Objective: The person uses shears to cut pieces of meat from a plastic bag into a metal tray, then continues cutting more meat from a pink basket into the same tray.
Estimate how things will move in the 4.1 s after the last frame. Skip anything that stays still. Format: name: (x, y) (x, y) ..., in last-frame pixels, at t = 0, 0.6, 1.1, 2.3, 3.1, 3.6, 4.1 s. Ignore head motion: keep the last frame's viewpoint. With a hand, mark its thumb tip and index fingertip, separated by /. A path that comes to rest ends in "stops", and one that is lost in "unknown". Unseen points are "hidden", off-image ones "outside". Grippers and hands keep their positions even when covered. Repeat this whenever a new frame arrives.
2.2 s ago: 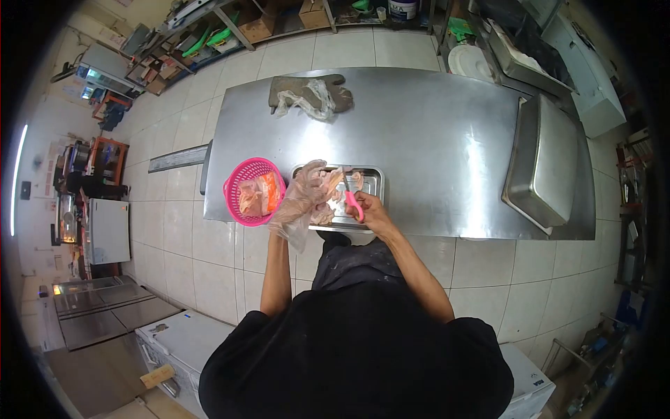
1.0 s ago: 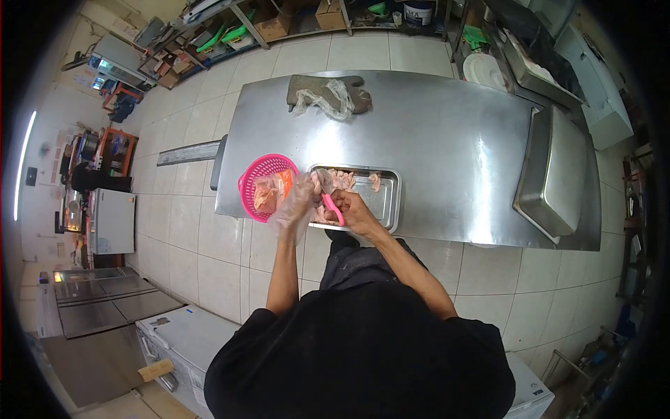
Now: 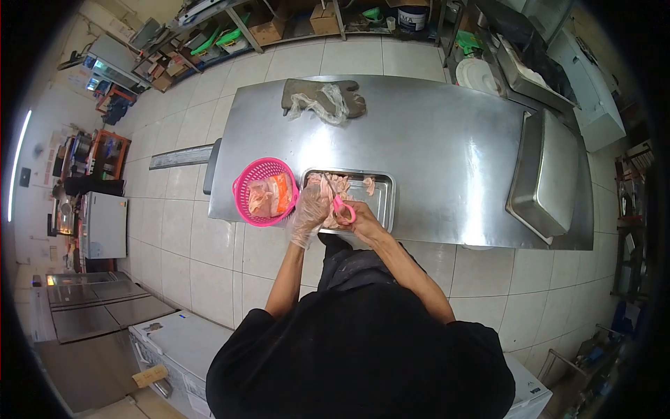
pink-handled kitchen shears: (337, 201) (346, 199) (349, 193) (409, 179) (334, 205) (347, 196) (346, 191)
pale pink raw meat piece: (326, 189) (333, 188) (339, 185) (349, 203) (315, 193) (335, 182) (334, 178)
left hand: (324, 200)/(326, 184) (332, 198)/(331, 190) (341, 197)/(339, 192) (355, 203)/(350, 202) (315, 190)/(310, 169) (339, 185)/(338, 178) (331, 187)/(335, 167)
right hand: (337, 210)/(338, 215) (347, 205)/(346, 211) (350, 200)/(346, 204) (399, 187)/(405, 185) (340, 213)/(322, 213) (342, 207)/(342, 203) (346, 200)/(341, 202)

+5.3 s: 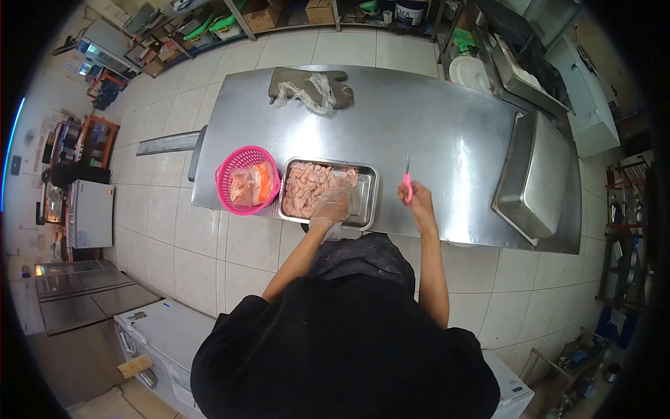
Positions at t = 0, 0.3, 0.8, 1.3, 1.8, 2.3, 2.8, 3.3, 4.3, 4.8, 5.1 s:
pink-handled kitchen shears: (407, 181) (392, 207) (387, 203) (375, 201) (321, 206) (280, 186) (307, 196) (281, 216) (280, 218) (282, 210) (283, 210)
long pink raw meat piece: hidden hidden (238, 183) (229, 186) (215, 179) (261, 161) (291, 167) (266, 190) (254, 203) (267, 188) (268, 184)
left hand: (346, 197)/(345, 181) (353, 204)/(350, 200) (239, 176)/(236, 176) (217, 176)/(217, 170) (199, 169)/(190, 147) (226, 184)/(210, 150) (272, 174)/(279, 170) (266, 188)/(260, 179) (245, 190)/(261, 165) (269, 193)/(270, 186) (266, 202)/(267, 189)
right hand: (400, 183)/(402, 190) (384, 211)/(390, 215) (379, 210)/(386, 213) (368, 208)/(378, 209) (318, 221)/(324, 212) (277, 196)/(267, 189) (295, 217)/(302, 197) (286, 230)/(263, 211) (276, 247)/(266, 206) (272, 234)/(272, 204) (272, 232)/(280, 218)

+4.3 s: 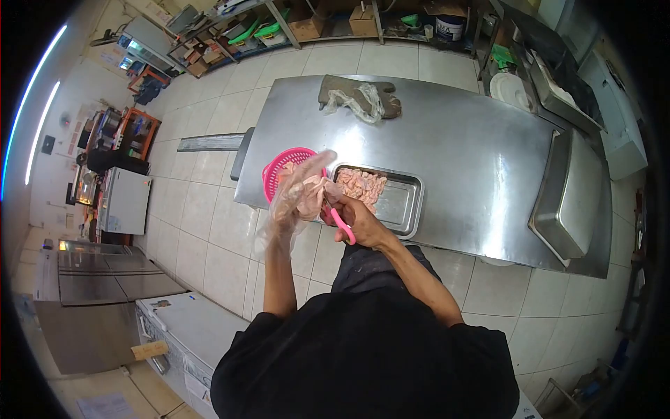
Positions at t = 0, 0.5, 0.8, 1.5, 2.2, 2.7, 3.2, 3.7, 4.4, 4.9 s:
pink-handled kitchen shears: (334, 214) (336, 206) (336, 208) (339, 204) (358, 191) (387, 185) (406, 226) (338, 217) (327, 208) (359, 213)
long pink raw meat piece: (314, 193) (324, 183) (323, 181) (321, 185) (343, 183) (352, 198) (353, 194) (329, 152) (312, 183) (349, 182)
left hand: (307, 179)/(323, 158) (325, 188)/(327, 182) (319, 199)/(322, 186) (319, 204)/(326, 187) (337, 200)/(335, 195) (350, 204)/(354, 200) (371, 194)/(366, 183) (332, 150)/(323, 134) (306, 186)/(301, 165) (350, 194)/(345, 164)
right hand: (328, 241)/(321, 201) (324, 228)/(326, 200) (324, 227)/(332, 215) (331, 210)/(333, 215) (347, 198)/(346, 198) (382, 180)/(375, 186) (398, 233)/(407, 231) (345, 227)/(327, 222) (316, 230)/(318, 203) (351, 221)/(346, 212)

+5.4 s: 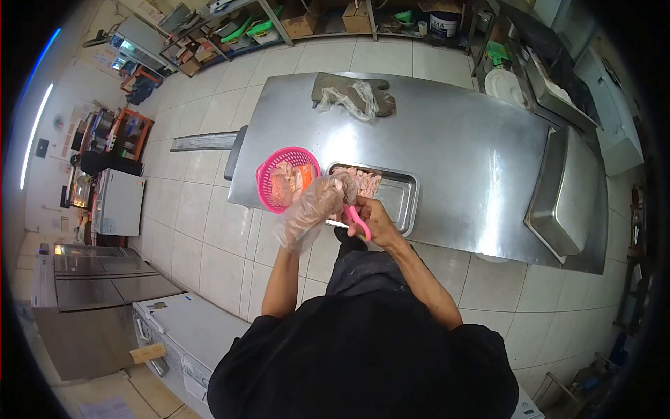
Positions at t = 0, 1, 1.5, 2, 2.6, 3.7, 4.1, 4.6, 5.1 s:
pink-handled kitchen shears: (353, 214) (364, 199) (364, 193) (362, 192) (365, 184) (411, 200) (380, 218) (361, 214) (337, 210)
long pink raw meat piece: (341, 188) (350, 181) (351, 179) (350, 178) (352, 176) (353, 192) (357, 175) (335, 179) (323, 191)
left hand: (342, 187)/(344, 195) (357, 188)/(351, 189) (356, 189)/(346, 186) (354, 188)/(345, 182) (356, 188)/(348, 179) (363, 201)/(361, 181) (367, 184)/(355, 142) (336, 179)/(319, 142) (326, 189)/(326, 161)
right hand: (342, 233)/(343, 213) (357, 203)/(349, 204) (363, 197)/(355, 202) (358, 197)/(354, 201) (364, 187)/(359, 195) (404, 208)/(411, 208) (383, 224)/(368, 223) (354, 222)/(353, 218) (330, 229)/(322, 208)

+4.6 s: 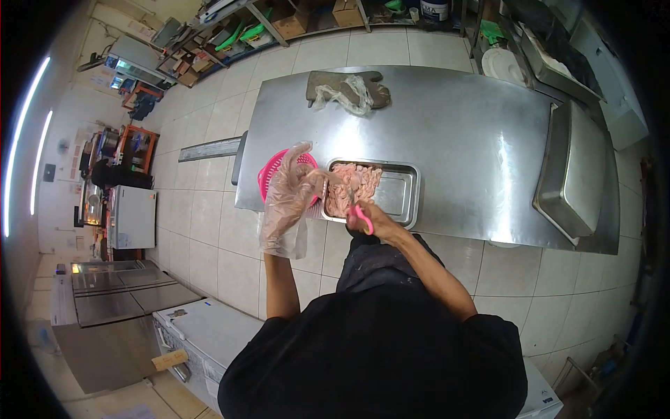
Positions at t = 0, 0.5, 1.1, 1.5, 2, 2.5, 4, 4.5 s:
pink-handled kitchen shears: (357, 211) (328, 210) (348, 193) (351, 188) (356, 184) (362, 184) (425, 209) (412, 207)
long pink raw meat piece: (322, 179) (310, 193) (334, 179) (340, 173) (346, 174) (354, 176) (359, 199) hidden
left hand: (322, 180)/(303, 144) (310, 192)/(311, 163) (338, 179)/(340, 187) (342, 179)/(342, 182) (348, 183)/(347, 181) (352, 180)/(351, 177) (342, 189)/(337, 172) (301, 185)/(292, 174)
right hand: (350, 219)/(350, 215) (321, 229)/(315, 208) (336, 202)/(344, 202) (343, 195)/(345, 198) (350, 187)/(350, 193) (358, 183)/(356, 193) (415, 211)/(424, 217) (400, 212)/(413, 213)

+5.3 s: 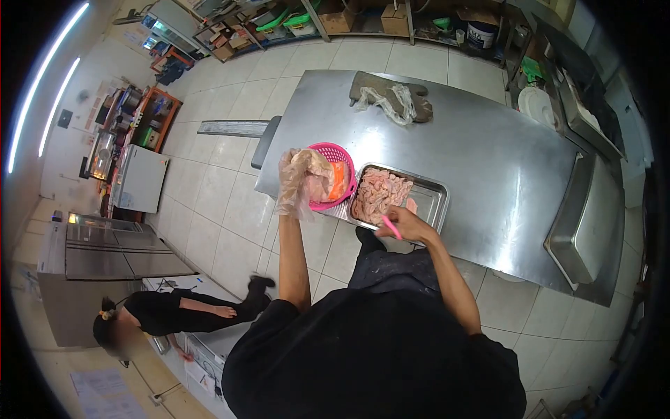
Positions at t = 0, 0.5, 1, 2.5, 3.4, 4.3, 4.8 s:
pink-handled kitchen shears: (387, 222) (342, 204) (369, 203) (392, 201) (403, 192) (407, 247) (370, 213)
yellowish raw meat piece: (315, 164) (333, 169) (358, 179) (382, 188) (391, 180) (396, 187) (358, 185)
left hand: (306, 152)/(303, 157) (318, 158)/(310, 167) (349, 181)/(359, 165) (373, 197)/(370, 178) (383, 191)/(379, 181) (392, 176)/(379, 143) (351, 177)/(328, 150)
right hand: (378, 234)/(388, 224) (347, 207)/(328, 214) (356, 223)/(367, 203) (383, 208)/(384, 205) (401, 196)/(396, 193) (403, 256)/(400, 250) (372, 226)/(352, 209)

